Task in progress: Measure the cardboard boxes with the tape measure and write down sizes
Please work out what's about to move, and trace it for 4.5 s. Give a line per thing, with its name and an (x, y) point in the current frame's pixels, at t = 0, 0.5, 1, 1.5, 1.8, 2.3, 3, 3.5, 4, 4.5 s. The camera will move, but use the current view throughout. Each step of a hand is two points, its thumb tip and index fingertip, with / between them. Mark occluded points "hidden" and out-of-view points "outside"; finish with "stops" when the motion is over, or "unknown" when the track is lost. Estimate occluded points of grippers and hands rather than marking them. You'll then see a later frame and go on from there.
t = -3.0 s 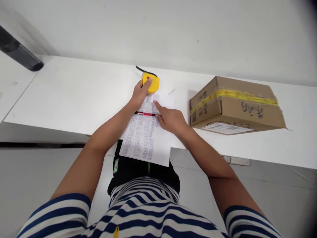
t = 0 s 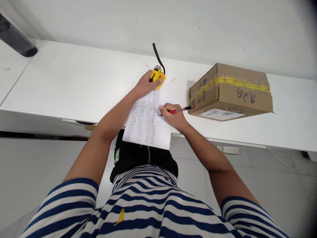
yellow tape measure: (158, 78) (158, 79) (154, 74) (207, 67) (233, 124) outside outside outside outside outside
red and black pen: (176, 111) (176, 112) (177, 101) (262, 137) stops
cardboard box with yellow tape: (230, 93) (230, 93) (230, 93) (230, 93) (230, 93) (235, 92) (269, 125) stops
left hand: (162, 81)/(158, 78) (161, 82)/(157, 79) (159, 74)/(153, 74) (241, 42)/(206, 46) (263, 105)/(236, 111) (218, 107)/(236, 76) outside/(249, 145) (301, 149)/(246, 151) (210, 61)/(183, 84) (188, 81)/(175, 89)
right hand: (157, 107)/(168, 116) (158, 108)/(169, 116) (159, 100)/(156, 94) (177, 105)/(210, 88) (205, 127)/(254, 125) outside outside (308, 169)/(316, 134) outside (293, 125)/(316, 113)

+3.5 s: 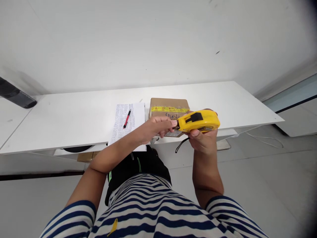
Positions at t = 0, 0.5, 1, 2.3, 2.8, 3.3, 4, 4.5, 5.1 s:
yellow tape measure: (199, 122) (222, 105) (217, 107) (203, 107) (208, 107) (169, 139) (171, 133) (185, 148) (210, 144)
cardboard box with yellow tape: (169, 114) (169, 114) (169, 114) (169, 114) (169, 114) (169, 114) (169, 114) (168, 113) (177, 114)
left hand: (181, 121)/(171, 131) (141, 91)/(133, 105) (142, 102)/(135, 108) (158, 103)/(148, 111) (149, 98)/(145, 104) (172, 92)/(165, 98) (171, 96)/(166, 95) (179, 131)/(174, 113) (163, 129)/(156, 110)
right hand: (190, 130)/(200, 114) (213, 111)/(219, 102) (209, 112)/(218, 103) (194, 114)/(199, 103) (198, 116)/(205, 104) (160, 139)/(175, 133) (159, 135)/(177, 124) (167, 146)/(183, 138) (200, 138)/(205, 139)

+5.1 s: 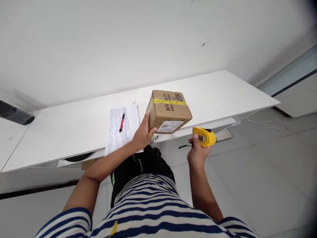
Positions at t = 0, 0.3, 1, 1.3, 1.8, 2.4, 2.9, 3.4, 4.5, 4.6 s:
yellow tape measure: (205, 137) (216, 114) (208, 93) (202, 96) (198, 94) (147, 124) (118, 112) stops
red and black pen: (122, 122) (122, 122) (122, 122) (122, 122) (122, 122) (122, 122) (122, 122) (123, 127) (138, 125) (139, 125)
left hand: (157, 128)/(148, 111) (156, 129)/(144, 109) (150, 93)/(145, 105) (150, 96)/(143, 106) (153, 97)/(147, 106) (134, 103)/(134, 115) (112, 106)/(119, 109) (116, 112)/(114, 111) (124, 115)/(118, 108) (124, 115)/(118, 108)
right hand: (194, 133)/(200, 133) (198, 119)/(217, 112) (198, 105)/(211, 87) (196, 104)/(206, 89) (193, 103)/(200, 87) (144, 129)/(145, 115) (131, 123)/(125, 112) (128, 120)/(125, 121) (126, 125)/(135, 130) (126, 125)/(136, 130)

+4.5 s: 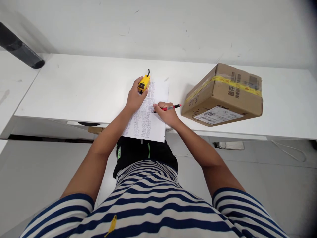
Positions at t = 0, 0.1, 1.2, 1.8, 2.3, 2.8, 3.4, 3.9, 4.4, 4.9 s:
right hand: (151, 103)/(159, 113) (151, 103)/(159, 113) (152, 104)/(163, 112) (152, 103)/(163, 113) (153, 101)/(164, 112) (153, 99)/(161, 111) (158, 93)/(152, 103) stops

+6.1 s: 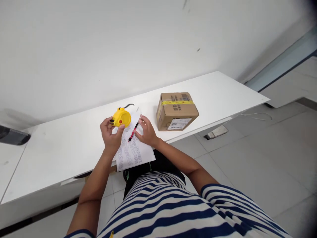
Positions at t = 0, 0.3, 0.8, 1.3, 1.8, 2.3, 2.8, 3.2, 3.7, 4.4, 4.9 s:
yellow tape measure: (122, 118) (160, 138) (221, 86) (210, 96) (237, 127) (195, 121) (204, 123) (230, 133) (220, 127) (196, 128) (209, 96)
red and black pen: (134, 131) (136, 131) (141, 130) stops
left hand: (123, 126)/(111, 119) (157, 145)/(140, 126) (166, 91)/(161, 99) (173, 100)/(161, 111) (161, 72)/(157, 80) (180, 92)/(172, 93) (197, 95)/(188, 94) (205, 122)/(198, 106) (172, 122)/(158, 105) (186, 122)/(178, 135) (153, 105)/(148, 112)
right hand: (133, 131)/(132, 120) (152, 136)/(154, 126) (226, 88)/(224, 75) (212, 97)/(210, 86) (235, 128)/(278, 110) (193, 118)/(198, 113) (196, 130)/(217, 117) (233, 147)/(262, 133) (240, 120)/(217, 123) (181, 131)/(194, 112) (202, 102)/(209, 85)

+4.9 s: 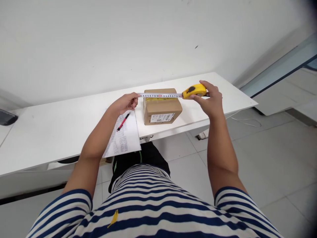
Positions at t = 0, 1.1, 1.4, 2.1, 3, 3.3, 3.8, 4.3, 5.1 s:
yellow tape measure: (195, 91) (193, 92) (138, 109) (111, 112) (118, 113) stops
red and black pen: (123, 122) (123, 122) (123, 122) (125, 127) (139, 128) stops
left hand: (142, 96)/(136, 102) (141, 95)/(131, 104) (130, 100)/(135, 111) (107, 106)/(109, 108) (117, 109)/(115, 110) stops
right hand: (190, 97)/(197, 82) (182, 102)/(191, 81) (134, 115)/(132, 103) (130, 121)/(126, 122) (125, 126)/(133, 134) (124, 127)/(133, 134) (125, 126)/(134, 133) stops

